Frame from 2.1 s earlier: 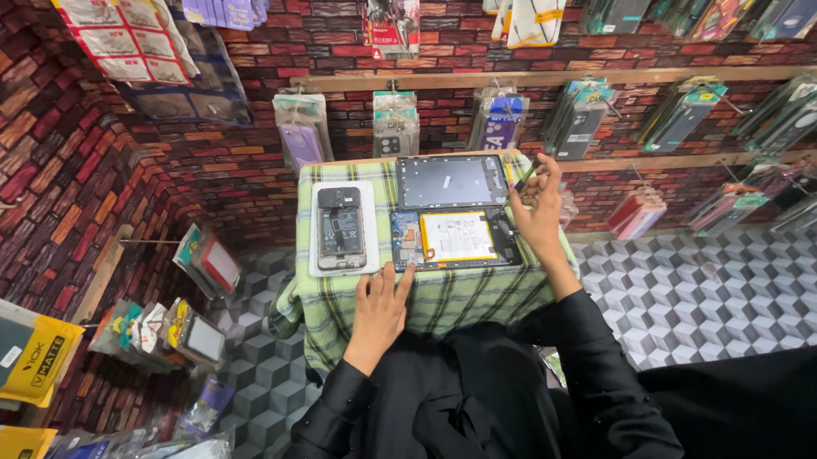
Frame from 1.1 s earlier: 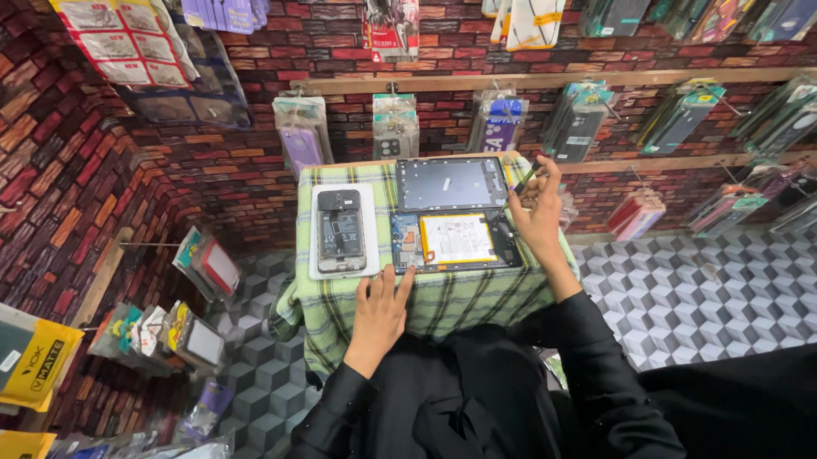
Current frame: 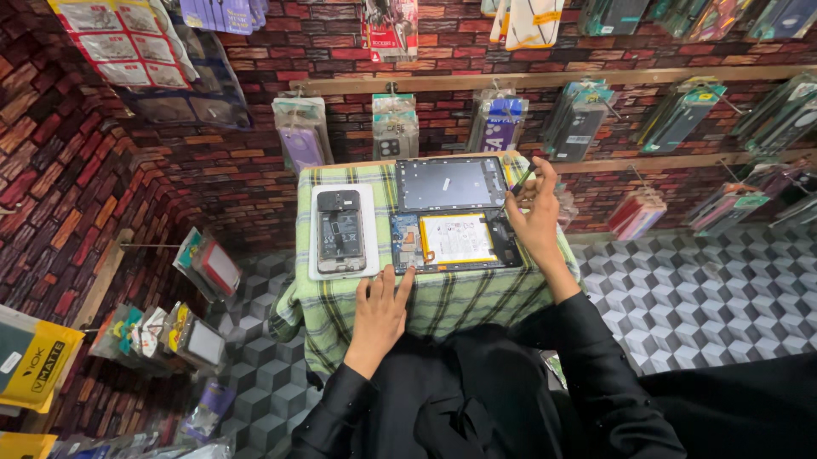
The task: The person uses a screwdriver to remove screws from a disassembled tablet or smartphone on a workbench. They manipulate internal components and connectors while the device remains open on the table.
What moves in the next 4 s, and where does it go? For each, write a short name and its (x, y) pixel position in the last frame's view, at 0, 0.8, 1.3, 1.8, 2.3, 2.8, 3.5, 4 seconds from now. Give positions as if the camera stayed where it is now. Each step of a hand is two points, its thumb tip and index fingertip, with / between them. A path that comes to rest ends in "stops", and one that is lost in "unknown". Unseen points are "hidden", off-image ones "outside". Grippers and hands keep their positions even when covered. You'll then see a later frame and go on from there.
left hand: (399, 305)/(408, 266) (399, 306)/(408, 267) (429, 293)/(423, 256) (487, 214)/(492, 208) (489, 216)/(493, 211) stops
right hand: (508, 195)/(538, 160) (502, 196)/(518, 151) (509, 190)/(530, 152) (513, 187)/(536, 158) (519, 188)/(544, 161) stops

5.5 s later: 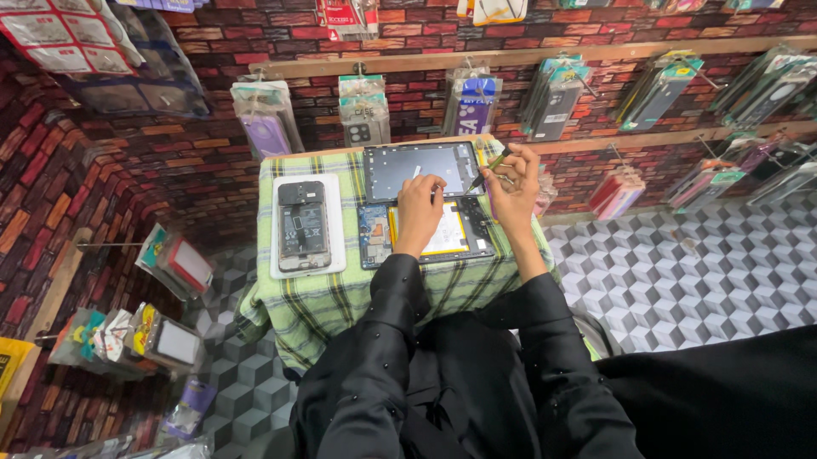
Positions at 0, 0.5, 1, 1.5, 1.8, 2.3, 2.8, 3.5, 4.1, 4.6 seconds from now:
green and black precision screwdriver: (486, 172) (477, 170) (484, 170) (484, 173) (482, 174) (483, 173) (485, 171) (486, 173) (502, 171) (502, 177)
left hand: (440, 190)/(443, 187) (449, 201)/(452, 193) (450, 199)/(454, 194) (449, 202)/(455, 200) (450, 202)/(454, 201) (449, 201)/(452, 201) (455, 206)/(454, 201) (451, 203)/(453, 200) (431, 184)/(431, 176) (442, 187)/(436, 169)
right hand: (485, 173)/(511, 146) (468, 174)/(487, 137) (480, 173)/(503, 141) (484, 174)/(507, 145) (487, 170)/(507, 144) (482, 176)/(508, 143) (485, 173)/(515, 143) (484, 174)/(513, 145) (494, 169)/(529, 140) (491, 175)/(515, 143)

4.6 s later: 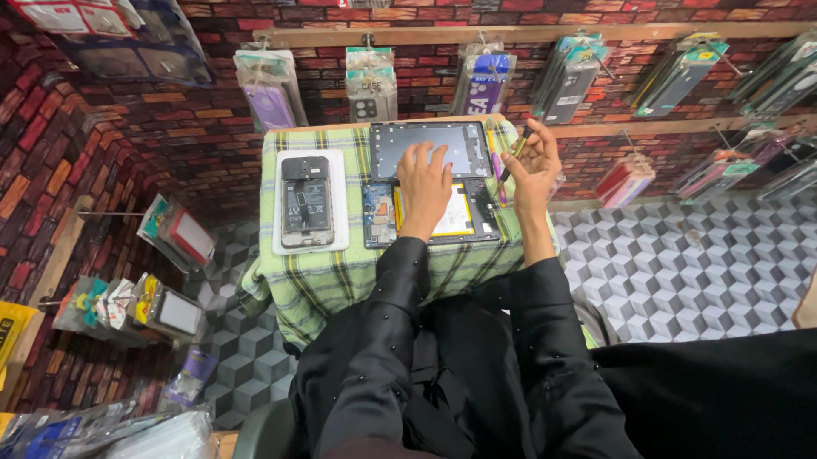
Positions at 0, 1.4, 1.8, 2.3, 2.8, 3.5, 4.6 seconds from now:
green and black precision screwdriver: (513, 158) (505, 163) (504, 167) (492, 172) (504, 168) (503, 166) (524, 172)
left hand: (449, 166)/(444, 147) (449, 170)/(449, 152) (448, 168)/(448, 150) (450, 170)/(449, 151) (471, 195)/(475, 192) stops
right hand: (501, 155)/(529, 122) (495, 157)/(515, 131) (495, 157)/(518, 134) (490, 169)/(500, 145) (500, 171)/(520, 140) (501, 174)/(525, 138) (521, 177)/(557, 151)

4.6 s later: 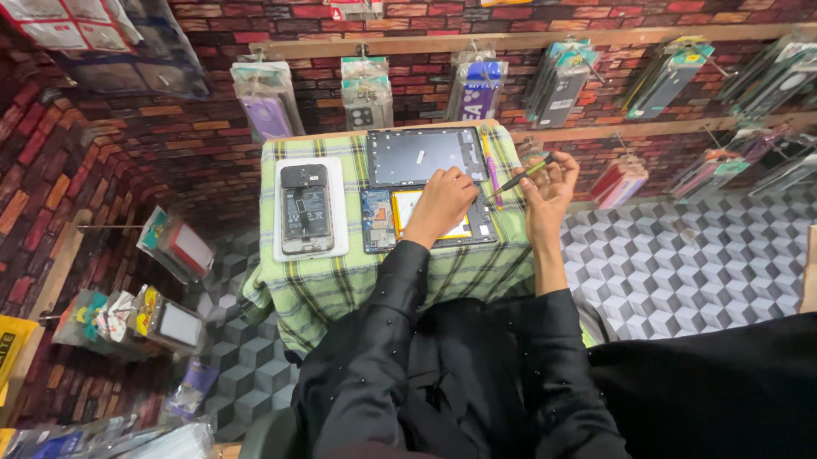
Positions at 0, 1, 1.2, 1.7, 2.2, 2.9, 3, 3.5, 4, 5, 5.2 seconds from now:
green and black precision screwdriver: (522, 176) (519, 177) (519, 177) (523, 177) (520, 192) (516, 193) (516, 194) (516, 194) (516, 197) (508, 204) (501, 203)
left hand: (471, 199)/(472, 198) (479, 205)/(476, 200) (479, 203)/(476, 201) (439, 178)/(431, 139) (448, 176)/(446, 150) (441, 179)/(449, 153) (443, 177)/(450, 153) stops
right hand: (520, 181)/(554, 155) (520, 181)/(553, 157) (521, 181)/(554, 157) (522, 181)/(555, 158) (513, 198)/(539, 162) (509, 199)/(535, 164) (510, 198)/(536, 163) (511, 197)/(536, 163) (512, 199)/(537, 166) (494, 206)/(522, 174) (495, 214)/(514, 184)

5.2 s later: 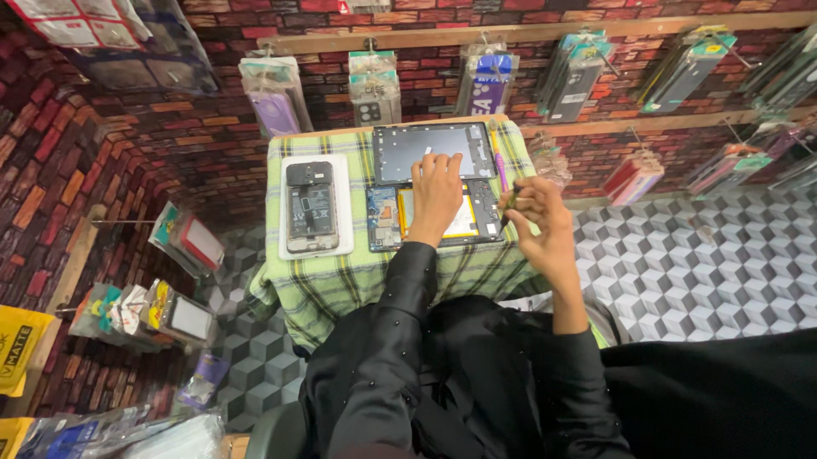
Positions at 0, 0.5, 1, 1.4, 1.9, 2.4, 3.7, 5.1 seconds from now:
green and black precision screwdriver: (509, 204) (520, 208) (514, 207) (520, 208) (524, 208) (528, 210) (537, 187) (531, 192)
left hand: (456, 177)/(459, 155) (458, 179)/(460, 158) (461, 178)/(463, 160) (496, 211)/(481, 193) (492, 214)/(482, 200) (490, 205)/(484, 195) (429, 161)/(430, 151) (428, 167)/(427, 137)
right hand: (503, 215)/(522, 185) (512, 213)/(538, 185) (508, 217)/(532, 178) (511, 214)/(541, 179) (519, 216)/(551, 184) (517, 220)/(552, 187) (538, 190)/(581, 180) (526, 192)/(569, 174)

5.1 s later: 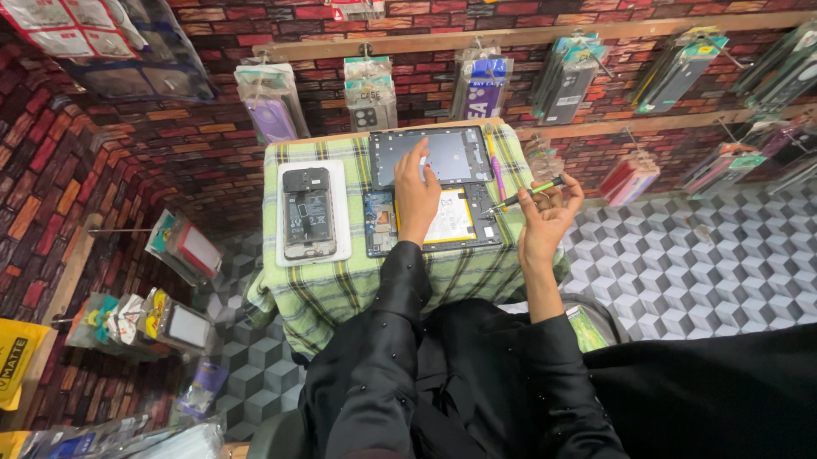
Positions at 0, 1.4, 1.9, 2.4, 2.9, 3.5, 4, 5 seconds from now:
green and black precision screwdriver: (526, 194) (506, 198) (392, 152) (384, 163) (375, 163) stops
left hand: (423, 170)/(422, 140) (391, 311)/(395, 286) (386, 310)/(381, 300) (384, 308)/(381, 296) stops
right hand: (521, 194)/(563, 176) (503, 192)/(542, 167) (387, 152)/(405, 117) (377, 164)/(393, 131) (365, 164)/(382, 132) (367, 165)/(385, 131) (369, 169)/(381, 126) (374, 173)/(379, 132)

